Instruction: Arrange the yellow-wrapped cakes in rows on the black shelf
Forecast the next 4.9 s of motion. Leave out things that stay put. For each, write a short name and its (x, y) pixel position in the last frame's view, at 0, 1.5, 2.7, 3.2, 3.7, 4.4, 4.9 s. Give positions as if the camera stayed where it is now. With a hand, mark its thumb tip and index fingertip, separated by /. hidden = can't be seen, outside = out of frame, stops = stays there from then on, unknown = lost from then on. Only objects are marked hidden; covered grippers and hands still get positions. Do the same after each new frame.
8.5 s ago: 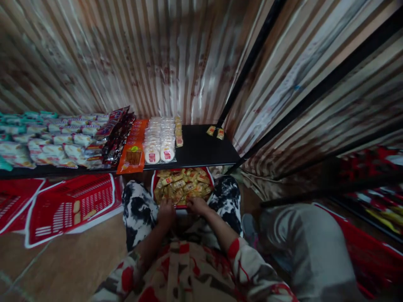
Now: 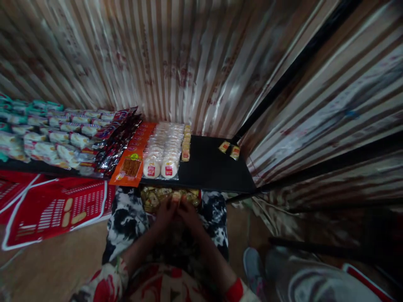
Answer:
yellow-wrapped cake: (176, 197) (186, 159) (185, 162) stops
yellow-wrapped cake: (224, 147) (224, 147) (227, 145) (211, 150) (204, 141) (197, 131) (196, 129)
left hand: (175, 202)/(174, 196) (191, 170)/(189, 162) (199, 174)/(200, 169) (207, 164)/(208, 158) (205, 151)/(206, 147) (201, 137)/(199, 136) unknown
right hand: (176, 208)/(175, 200) (190, 162)/(189, 157) (219, 151)/(219, 146) (215, 150)/(217, 148) (207, 146)/(207, 145) (199, 138)/(198, 136) (214, 141)/(213, 138)

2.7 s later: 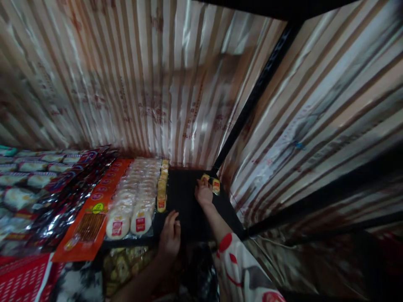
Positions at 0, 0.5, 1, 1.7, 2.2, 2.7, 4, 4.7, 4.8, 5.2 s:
yellow-wrapped cake: (205, 180) (189, 187) (181, 177) (173, 166) stops
yellow-wrapped cake: (216, 186) (216, 186) (216, 186) (216, 186) (216, 186) (207, 193) (180, 186) (173, 171) stops
left hand: (176, 221)/(178, 213) (184, 205)/(186, 198) (183, 188)/(184, 183) (177, 173)/(177, 171) unknown
right hand: (197, 187)/(197, 180) (192, 187)/(194, 183) (184, 182)/(184, 181) (176, 172)/(176, 171) (191, 176)/(190, 172) (201, 197)/(203, 191) (182, 190)/(181, 189) (177, 178)/(175, 175) stops

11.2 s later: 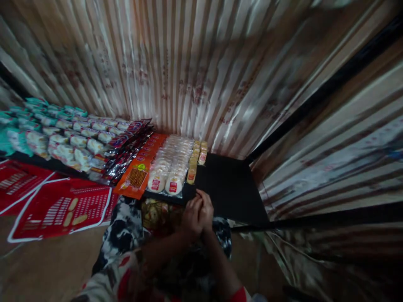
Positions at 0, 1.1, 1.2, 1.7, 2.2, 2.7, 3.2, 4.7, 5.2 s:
yellow-wrapped cake: hidden hidden hidden hidden (167, 213) (180, 223) (192, 217) (208, 198) (208, 190)

